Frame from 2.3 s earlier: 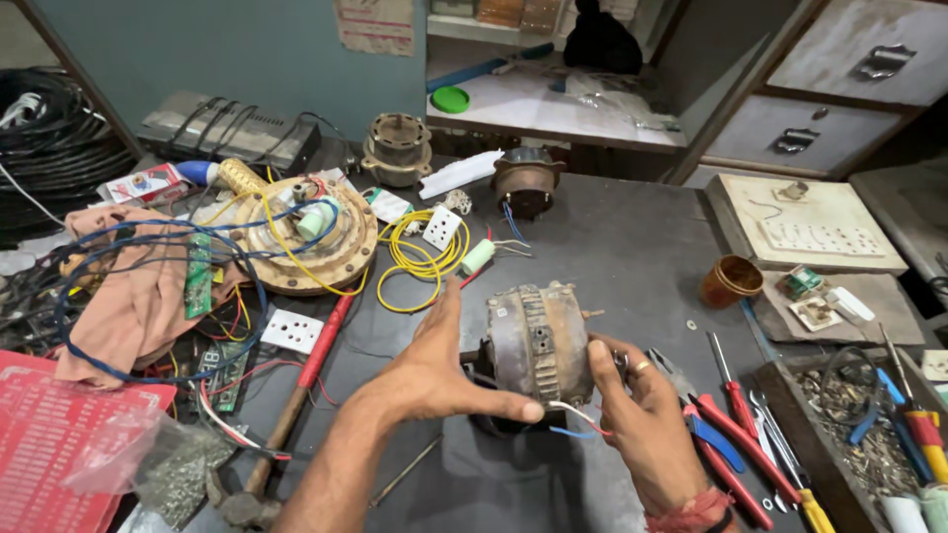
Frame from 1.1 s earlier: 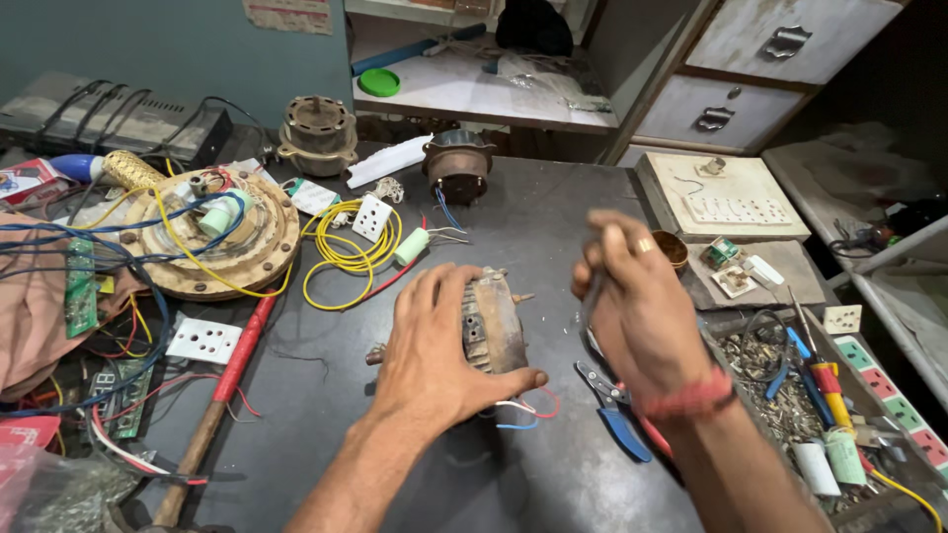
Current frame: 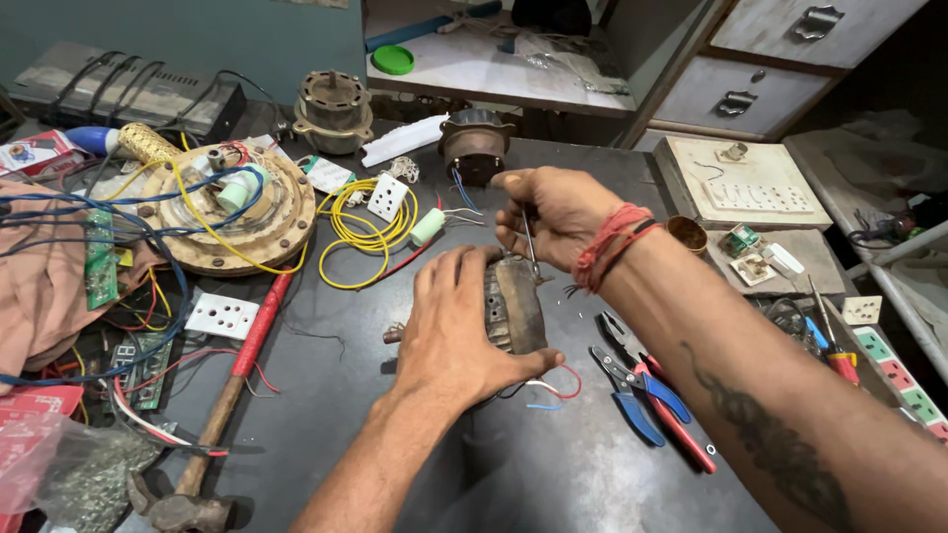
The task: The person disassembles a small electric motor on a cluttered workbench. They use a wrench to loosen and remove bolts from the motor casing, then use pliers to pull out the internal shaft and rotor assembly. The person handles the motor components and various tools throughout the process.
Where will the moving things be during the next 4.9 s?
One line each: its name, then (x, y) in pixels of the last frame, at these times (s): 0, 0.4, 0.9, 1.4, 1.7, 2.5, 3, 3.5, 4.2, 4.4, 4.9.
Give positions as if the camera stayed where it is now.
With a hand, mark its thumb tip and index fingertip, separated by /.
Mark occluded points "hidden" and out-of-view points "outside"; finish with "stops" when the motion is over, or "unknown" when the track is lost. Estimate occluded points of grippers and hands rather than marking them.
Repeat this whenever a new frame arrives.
ribbed metal electric motor with wires: (504, 311) (501, 311) (502, 309) (496, 321) (496, 311) (522, 315) (511, 309) (495, 313) (488, 317) stops
small steel wrench: (529, 240) (526, 240) (536, 269) (533, 286) (542, 288) (565, 294) (553, 317) (554, 309) stops
left hand: (553, 366)/(484, 246) (550, 367)/(479, 246) (548, 367)/(481, 252) (494, 246)/(484, 256) (499, 228)/(489, 248) (540, 249)/(529, 247) (519, 246)/(512, 243) (508, 226)/(483, 231) (446, 304)/(440, 286) (457, 314)/(444, 284) (457, 313)/(440, 285)
right hand: (511, 181)/(495, 180) (508, 180)/(485, 183) (526, 181)/(507, 192) (541, 171)/(557, 223) (546, 260)/(546, 316) (588, 331)/(545, 329) (546, 364)/(523, 346) (561, 343)/(563, 311) (566, 346)/(564, 312) (547, 344)/(552, 309) (570, 342)/(566, 319)

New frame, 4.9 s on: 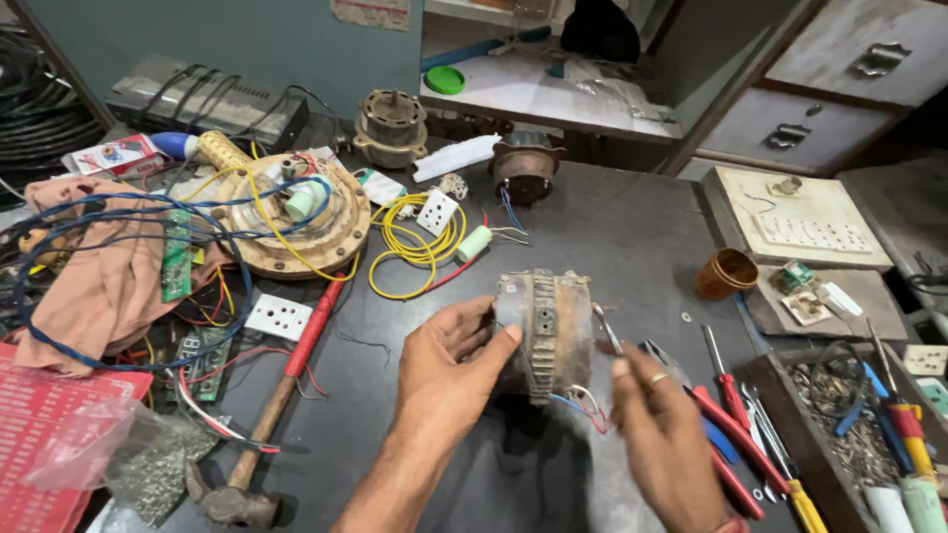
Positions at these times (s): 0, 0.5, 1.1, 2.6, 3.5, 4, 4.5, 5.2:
small steel wrench: (610, 335) (620, 332) (608, 333) (487, 282) (504, 288) (482, 279) (455, 271) (484, 315)
red-handled combination pliers: (711, 419) (711, 419) (711, 419) (711, 419) (705, 407) (706, 412) (699, 408) (783, 407)
blue-handled wire cutters: (711, 434) (711, 434) (711, 434) (711, 434) (711, 434) (687, 427) (679, 422) (679, 422)
left hand: (512, 331)/(493, 302) (513, 330)/(492, 302) (515, 328)/(496, 302) (505, 306)/(529, 315) (499, 300)/(514, 310) (476, 291)/(497, 306) (455, 290)/(475, 295) (479, 321)/(481, 314)
right hand: (623, 369)/(618, 345) (638, 366)/(640, 344) (621, 377)/(608, 386) (674, 410)/(698, 391) (692, 475)/(729, 406) (700, 460)/(726, 406) (717, 494)/(717, 403) (781, 455)/(781, 459)

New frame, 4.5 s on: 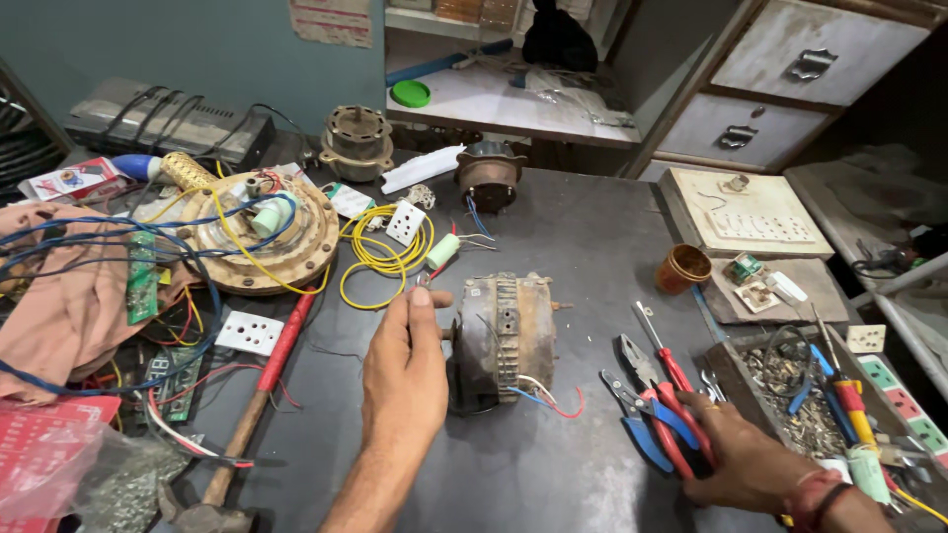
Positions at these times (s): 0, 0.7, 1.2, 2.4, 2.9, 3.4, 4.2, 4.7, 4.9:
small steel wrench: (421, 281) (451, 322) (415, 290) (580, 353) (645, 304) (605, 367) (593, 373) (591, 369) (588, 366)
red-handled combination pliers: (661, 401) (734, 395) (505, 407) (501, 380) (418, 347) (435, 403) (468, 385) (466, 372) (467, 361)
left hand: (420, 299)/(442, 304) (446, 328)/(449, 322) (420, 298)/(436, 302) (499, 404)/(496, 427) (442, 369)/(500, 348) (440, 415)/(433, 448) (468, 401)/(454, 446) (461, 396)/(448, 437) (462, 404)/(445, 424)
right hand: (686, 484)/(683, 397) (741, 442)/(743, 446) (512, 432)/(510, 399) (504, 364)/(491, 352) (656, 317)/(647, 310) (571, 358)/(579, 344) (566, 358)/(569, 356) (563, 353)/(570, 355) (562, 351)/(570, 351)

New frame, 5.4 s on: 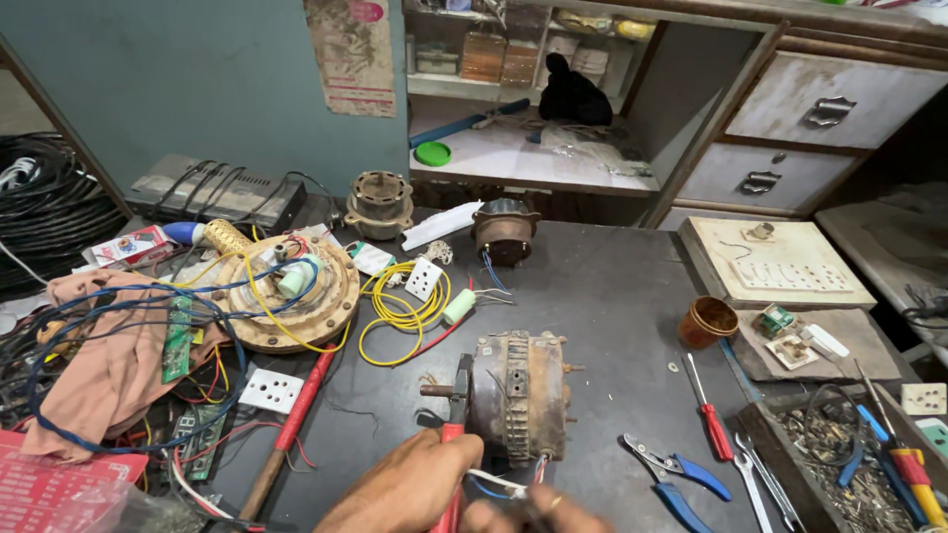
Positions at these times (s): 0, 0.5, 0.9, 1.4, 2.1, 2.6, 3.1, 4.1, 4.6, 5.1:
ribbed metal electric motor with wires: (517, 394) (514, 400) (512, 401) (515, 408) (515, 411) (514, 408) (510, 412) (520, 417) (533, 424) (531, 420)
small steel wrench: (538, 481) outside outside (645, 421) (581, 374) (578, 360) hidden hidden (589, 406) (588, 422)
red-handled combination pliers: (453, 432) (449, 435) (446, 441) (452, 450) (462, 451) (462, 451) (466, 456) stops
left hand: (464, 461)/(454, 470) (469, 463)/(465, 465) (485, 463)/(472, 488) (485, 486)/(474, 503) (492, 484)/(486, 491) (492, 483)/(483, 496) (482, 490)/(476, 503) (487, 492)/(483, 496) stops
right hand: (482, 495)/(491, 478) (423, 511)/(426, 488) (438, 530)/(436, 502) (665, 464)/(645, 465) (586, 361)/(592, 365) (571, 348)/(605, 350) (578, 372)/(591, 381) (572, 390)/(583, 405) (586, 437)/(593, 407) (583, 463)/(566, 429)

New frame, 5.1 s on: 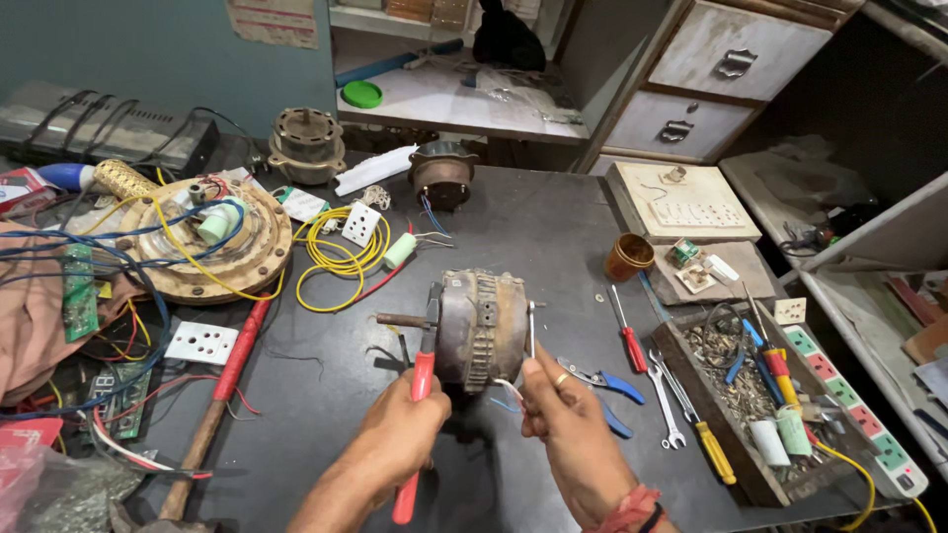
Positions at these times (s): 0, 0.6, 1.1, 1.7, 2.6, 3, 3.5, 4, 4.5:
ribbed metal electric motor with wires: (483, 329) (460, 320) (466, 323) (465, 324) (463, 327) (467, 328) (466, 328) (466, 335) (467, 337)
small steel wrench: (532, 333) (510, 311) (514, 312) (513, 323) (507, 330) (509, 332) stops
red-handled combination pliers: (424, 370) (398, 371) (408, 391) (407, 384) (404, 372) (407, 373) (400, 365) (395, 383) (401, 378)
left hand: (438, 403)/(436, 409) (419, 407)/(415, 411) (429, 425)/(425, 425) (435, 418)/(429, 400) (419, 409)/(418, 421) (461, 373)/(427, 413) (442, 380)/(426, 392) (417, 404)/(409, 411) (414, 411)/(417, 412)
right hand: (528, 367)/(511, 342) (516, 345)/(508, 313) (525, 346)/(509, 321) (521, 362)/(509, 331) (513, 371)/(505, 334) (518, 372)/(507, 336) stops

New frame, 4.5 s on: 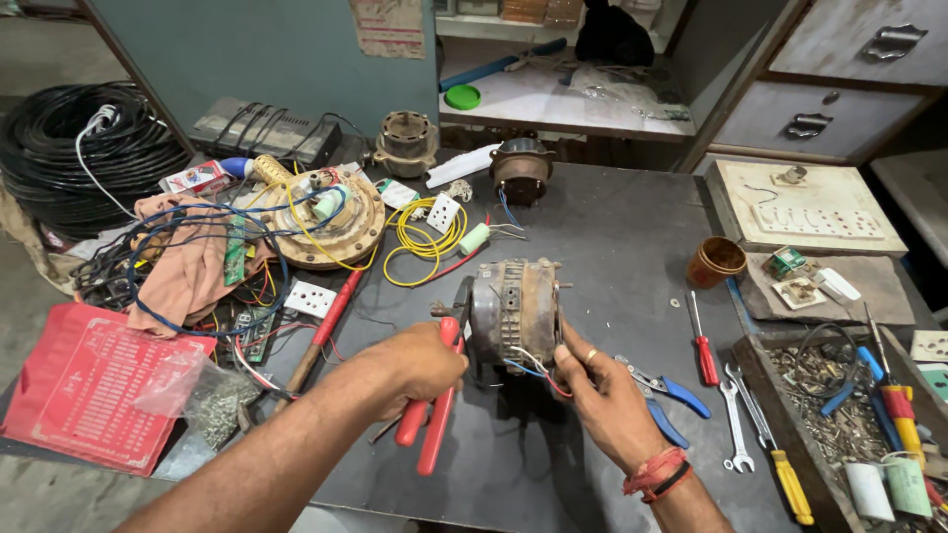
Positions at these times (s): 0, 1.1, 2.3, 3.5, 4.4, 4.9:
red-handled combination pliers: (449, 339) (444, 331) (443, 334) (448, 333) (428, 379) (430, 368)
left hand: (456, 369)/(460, 371) (460, 359)/(457, 366) (438, 360)/(442, 371) (508, 398)/(451, 397) (468, 417)/(453, 426) (448, 388)/(447, 393)
right hand: (558, 356)/(557, 320) (559, 357)/(558, 321) (558, 357)/(558, 320) (560, 360)/(559, 323) (581, 333)/(572, 335) (568, 358)/(565, 362)

